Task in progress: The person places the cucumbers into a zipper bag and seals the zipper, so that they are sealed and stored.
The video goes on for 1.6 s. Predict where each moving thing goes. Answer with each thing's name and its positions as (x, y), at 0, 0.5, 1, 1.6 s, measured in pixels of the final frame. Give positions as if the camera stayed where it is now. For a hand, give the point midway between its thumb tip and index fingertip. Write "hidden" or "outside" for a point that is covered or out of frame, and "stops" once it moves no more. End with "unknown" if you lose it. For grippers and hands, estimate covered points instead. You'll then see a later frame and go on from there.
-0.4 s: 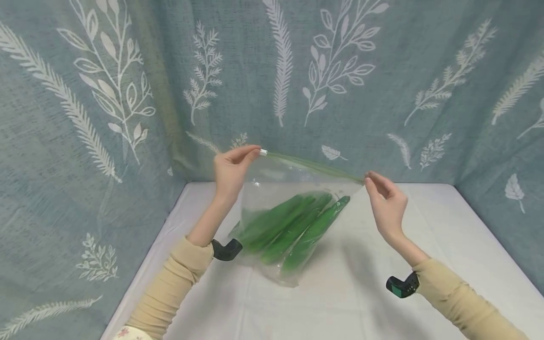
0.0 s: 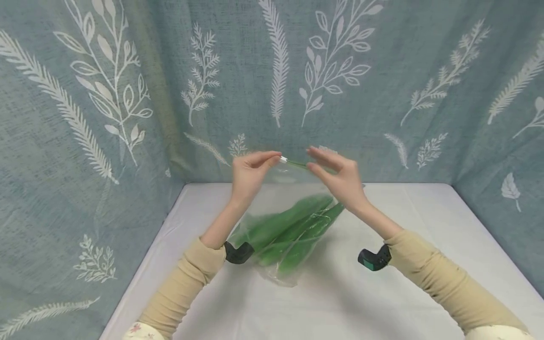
white zipper slider: (283, 160) (290, 163) (311, 172) (353, 182)
left hand: (269, 156) (277, 160) (248, 149) (219, 147)
right hand: (300, 158) (278, 165) (298, 175) (338, 182)

